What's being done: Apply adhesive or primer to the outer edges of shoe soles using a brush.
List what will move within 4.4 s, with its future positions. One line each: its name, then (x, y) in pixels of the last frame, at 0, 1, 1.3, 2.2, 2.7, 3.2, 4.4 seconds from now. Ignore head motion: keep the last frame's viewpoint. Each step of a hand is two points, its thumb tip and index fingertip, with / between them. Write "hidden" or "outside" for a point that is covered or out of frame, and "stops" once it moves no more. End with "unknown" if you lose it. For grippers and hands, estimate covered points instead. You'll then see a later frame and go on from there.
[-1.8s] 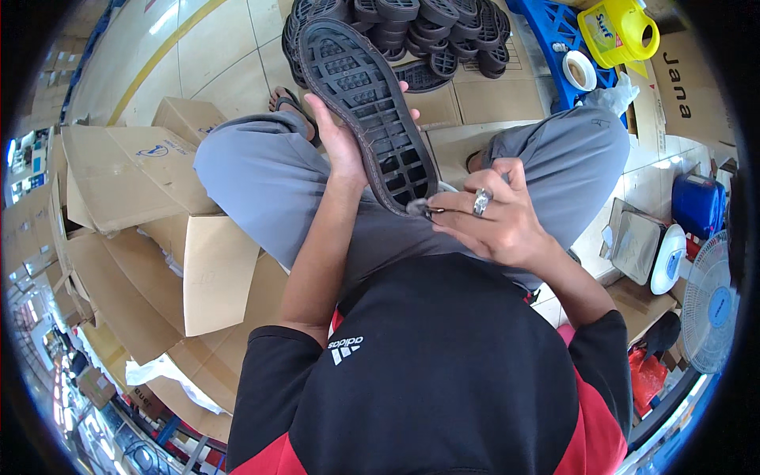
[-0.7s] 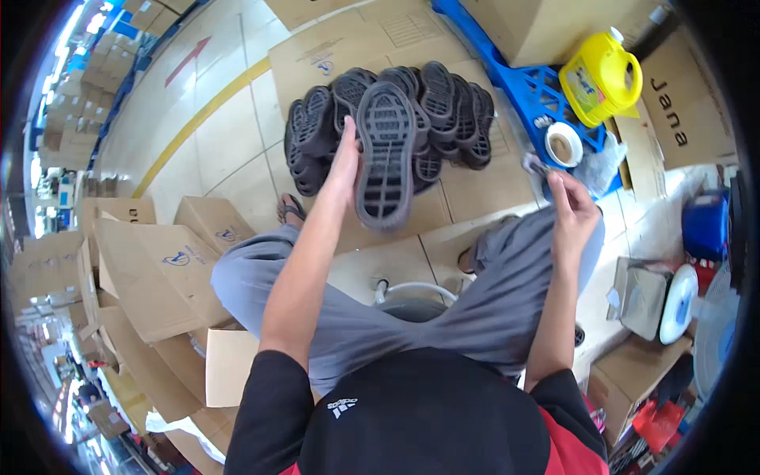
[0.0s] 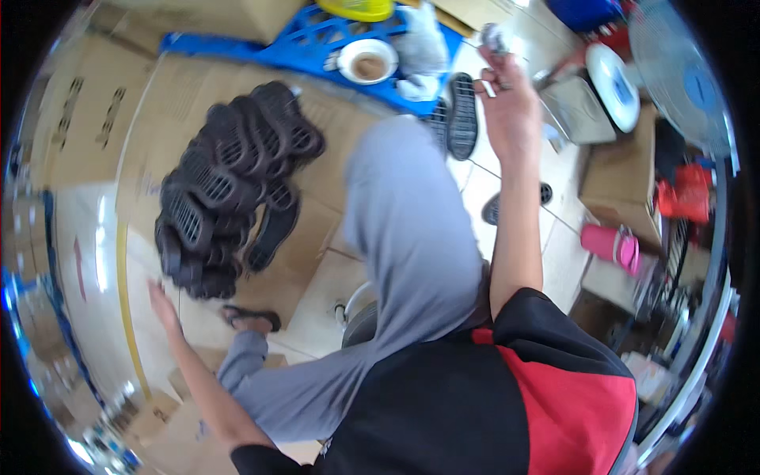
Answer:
small adhesive brush: (493, 40) (444, 172) (484, 156) (540, 324) (246, 260) (230, 261) (232, 342)
black rubber shoe sole: (438, 126) (450, 142) (469, 138) (422, 340) (291, 302) (299, 305) (285, 332)
left hand: (158, 274)/(155, 268) (226, 310)/(221, 298) (233, 306)/(221, 290) (308, 376)/(411, 306) (245, 343)/(297, 287) (254, 341)/(305, 288) (236, 351)/(282, 310)
right hand: (516, 68)/(497, 63) (451, 170)/(446, 175) (492, 157)/(487, 163) (562, 319)/(553, 285) (258, 246)/(256, 247) (239, 257)/(243, 254) (267, 340)/(251, 344)

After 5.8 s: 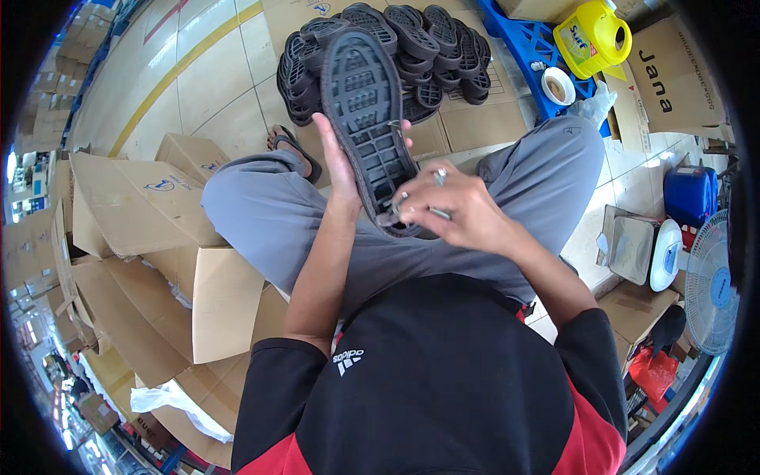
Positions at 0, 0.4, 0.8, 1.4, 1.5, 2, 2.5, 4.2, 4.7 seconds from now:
small adhesive brush: (395, 214) (393, 153) (423, 173) (528, 90) (511, 88) (590, 178) hidden hidden (622, 79)
black rubber shoe sole: (370, 131) (386, 137) (393, 145) (389, 47) (361, 35) (375, 33) stops
black rubber shoe sole: (593, 161) (593, 161) (593, 161) (593, 161) (593, 161) (593, 161) (566, 178) hidden (444, 139)
left hand: (308, 118)/(385, 103) (323, 116)/(392, 107) (336, 114)/(406, 113) (364, 8)/(387, 29) outside/(348, 21) (369, 38)/(347, 19) (383, 153)/(371, 126) (598, 133)/(602, 133) (362, 133)/(454, 141)
right hand: (414, 213)/(411, 209) (422, 182)/(416, 169) (444, 174)/(442, 167) (545, 96)/(538, 97) (535, 96)/(530, 97) (592, 183)/(586, 181) (536, 167)/(540, 159) unknown

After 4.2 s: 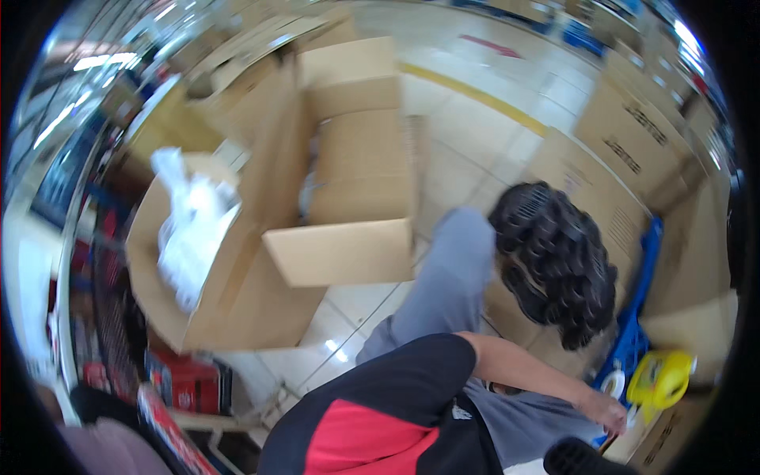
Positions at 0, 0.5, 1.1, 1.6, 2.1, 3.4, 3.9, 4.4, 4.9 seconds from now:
small adhesive brush: hidden (655, 392) (609, 381) (633, 388) (600, 284) (584, 313) (595, 302) (526, 355) (557, 302)
black rubber shoe sole: hidden (554, 338) (537, 336) (561, 314) (568, 315) (563, 306) (563, 311) (553, 286) (552, 313)
left hand: (617, 399)/(617, 405) (522, 290)/(548, 344) (513, 295)/(525, 340) (540, 268)/(557, 317) (544, 278)/(562, 316) (544, 259)/(569, 306) (547, 269)/(567, 315) (534, 244)/(566, 283) (542, 266)/(563, 299)

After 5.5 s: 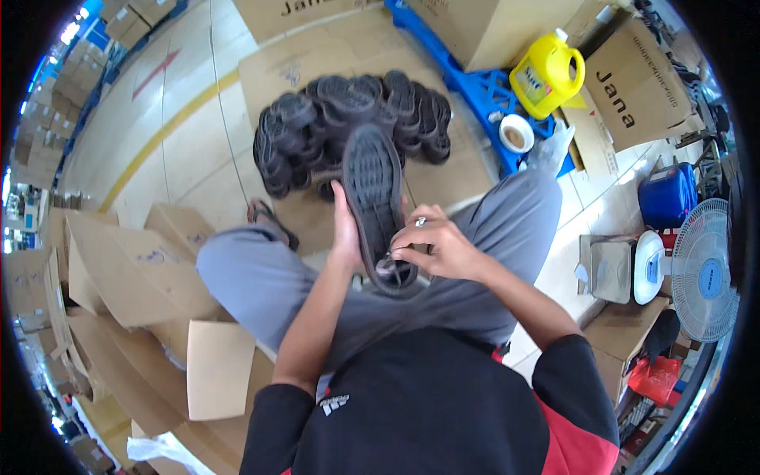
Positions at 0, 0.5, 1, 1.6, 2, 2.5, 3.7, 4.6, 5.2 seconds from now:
small adhesive brush: (389, 261) (488, 131) (505, 121) (481, 321) (522, 308) (581, 285) (423, 155) (379, 245) (377, 139)
black rubber shoe sole: (379, 208) (398, 127) (379, 107) hidden hidden hidden hidden hidden hidden
black rubber shoe sole: (542, 303) (542, 303) (542, 303) (523, 314) (535, 300) (576, 292) (391, 233) (372, 206) (383, 221)
left hand: (327, 181)/(391, 181) (377, 101)/(399, 116) (330, 82)/(321, 81) (351, 136)/(345, 112) (322, 187)/(309, 163) (363, 197)/(352, 166) (333, 206)/(404, 193) (301, 178)/(374, 155) (323, 180)/(403, 179)
right hand: (402, 257)/(402, 248) (505, 138)/(500, 138) (501, 112)/(491, 110) (503, 314)/(496, 308) (524, 294)/(517, 289) (582, 293)/(573, 293) (456, 155)/(444, 158) (398, 244)/(403, 244) (418, 180)/(411, 157)

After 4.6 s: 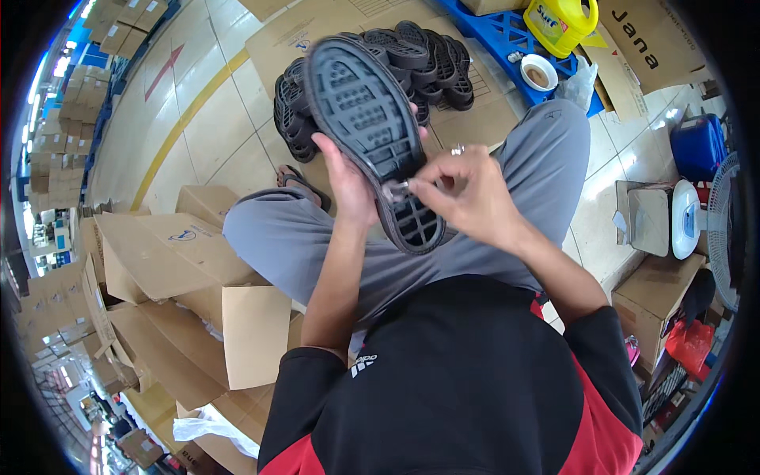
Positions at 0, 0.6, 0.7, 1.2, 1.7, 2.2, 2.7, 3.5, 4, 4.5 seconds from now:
small adhesive brush: (399, 189) (379, 83) (378, 69) (412, 158) (393, 212) (422, 230) (481, 81) (602, 105) (535, 109) hidden
black rubber shoe sole: (375, 142) (392, 158) (397, 158) (361, 141) (361, 151) (359, 154) (370, 143) (333, 63) (327, 53) (327, 53)
left hand: (314, 133)/(385, 103) (337, 133)/(418, 123) (341, 132)/(423, 123) (312, 131)/(385, 105) (308, 133)/(378, 101) (308, 138)/(370, 107) (325, 118)/(371, 116) (302, 57)/(296, 75) (261, 109)/(246, 101) (270, 184)/(254, 173)
right hand: (418, 186)/(424, 187) (427, 117)/(416, 95) (426, 103)/(411, 82) (450, 191)/(440, 170) (412, 208)/(411, 203) (452, 243)/(443, 230) (497, 85)/(495, 83) (599, 108)/(594, 110) (535, 106)/(536, 115) (571, 48)/(576, 52)

